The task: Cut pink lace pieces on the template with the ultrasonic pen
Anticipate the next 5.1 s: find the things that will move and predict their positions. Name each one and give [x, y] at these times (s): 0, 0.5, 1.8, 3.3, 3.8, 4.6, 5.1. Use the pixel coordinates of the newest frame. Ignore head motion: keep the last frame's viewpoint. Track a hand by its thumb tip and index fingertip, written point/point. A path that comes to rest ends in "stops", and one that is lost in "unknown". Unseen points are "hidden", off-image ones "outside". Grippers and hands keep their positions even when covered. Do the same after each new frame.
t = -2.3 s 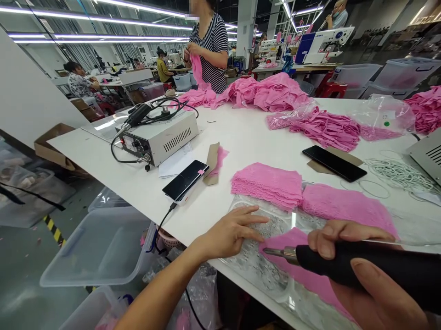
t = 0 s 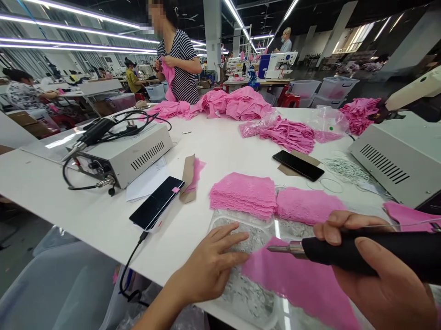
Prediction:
black ultrasonic cutting pen: [358, 253] [353, 253] [374, 239] [362, 244] [351, 250] [399, 254] outside
left hand: [226, 259]/[250, 260] [238, 266]/[253, 264] [238, 264]/[253, 262] [240, 265]/[253, 263] [241, 267]/[253, 264] [234, 261]/[248, 260] [281, 268]/[295, 266]
right hand: [342, 236]/[350, 230] [335, 238]/[333, 233] [345, 220]/[352, 220] [338, 226]/[342, 225] [337, 232]/[339, 230] [370, 230]/[383, 228] outside

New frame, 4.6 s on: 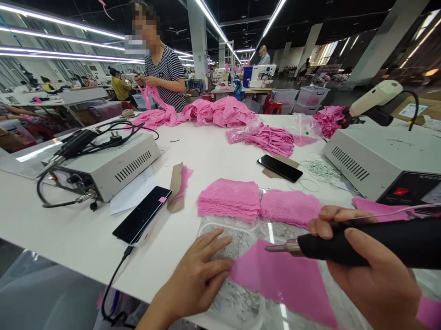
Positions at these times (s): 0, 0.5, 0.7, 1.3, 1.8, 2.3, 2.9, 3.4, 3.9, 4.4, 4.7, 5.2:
black ultrasonic cutting pen: [355, 246] outside outside outside outside outside outside outside outside outside outside outside
left hand: [223, 268]/[237, 266] [267, 270]/[279, 267] [295, 278]/[301, 275] [310, 285]/[316, 277] [333, 308]/[328, 278] [323, 306]/[322, 274] [326, 309]/[321, 274] [329, 309]/[320, 274] [330, 309]/[322, 275] [331, 311]/[320, 279] stops
right hand: [333, 226]/[343, 223] [406, 236]/[404, 234] [435, 242]/[433, 238] outside outside outside outside outside outside outside outside outside

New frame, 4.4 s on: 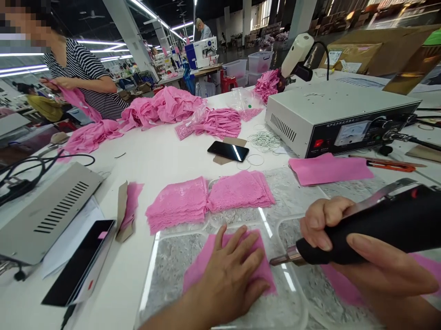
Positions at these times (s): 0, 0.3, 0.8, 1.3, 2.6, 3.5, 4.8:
black ultrasonic cutting pen: [362, 233] [356, 235] [353, 240] [345, 231] [289, 227] [286, 225] [351, 215]
left hand: [271, 284]/[264, 255] [270, 285]/[264, 256] [270, 285]/[265, 255] [235, 264]/[242, 247] [233, 283]/[237, 257] [232, 285]/[234, 255] [207, 263]/[216, 245]
right hand: [351, 233]/[336, 226] [350, 240]/[335, 232] [341, 242]/[330, 239] [328, 216]/[331, 210] [279, 213]/[283, 210] [272, 215]/[278, 211] [316, 205]/[317, 199]

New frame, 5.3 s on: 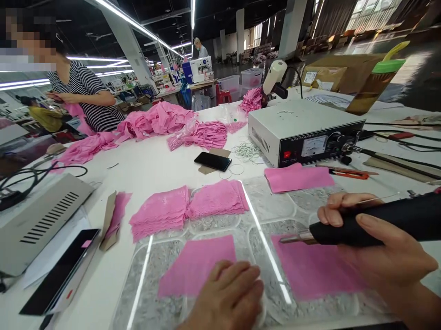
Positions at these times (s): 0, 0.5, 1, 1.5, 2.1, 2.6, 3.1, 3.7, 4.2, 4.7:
black ultrasonic cutting pen: [365, 225] [360, 220] [353, 221] [357, 229] [365, 226] [380, 234] [383, 227] outside [429, 227] [391, 225]
left hand: [255, 294]/[261, 285] [301, 285]/[298, 277] [300, 288]/[297, 284] [307, 304]/[300, 292] [304, 304]/[298, 291] [306, 310]/[301, 296] [310, 314]/[302, 296] [297, 272]/[294, 252] [300, 277]/[296, 254] [299, 277]/[296, 254]
right hand: [350, 215]/[353, 210] [338, 211]/[336, 207] [336, 212]/[335, 208] [351, 220]/[347, 216] [349, 218]/[344, 217] [370, 228]/[355, 226] [374, 220]/[362, 219] outside outside/[439, 208] [391, 216]/[384, 210]

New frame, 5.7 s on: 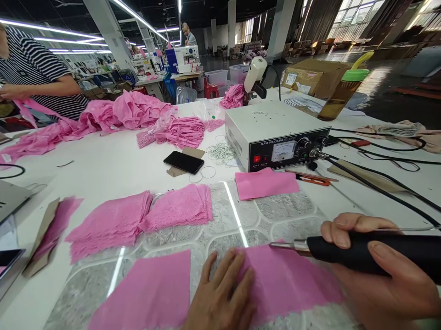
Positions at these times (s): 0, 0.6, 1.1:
black ultrasonic cutting pen: [365, 254] [401, 255] [398, 250]
right hand: [370, 240]/[364, 236] [404, 243]/[407, 237] [397, 239]/[401, 235]

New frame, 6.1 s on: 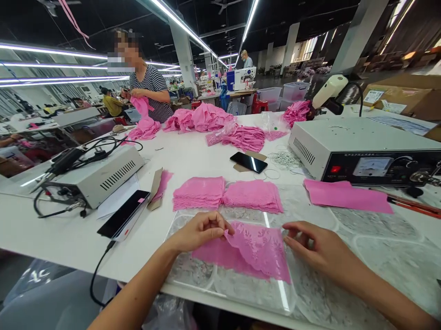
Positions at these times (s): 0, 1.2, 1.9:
pink lace piece: [224, 257] [226, 244] [204, 187]
pink lace piece: [258, 247] [233, 238] [243, 192]
left hand: [228, 232]/[220, 234] [200, 238]/[204, 243] [196, 199]/[201, 197]
right hand: [285, 238]/[282, 234] [252, 240]/[262, 251] [241, 195]/[239, 196]

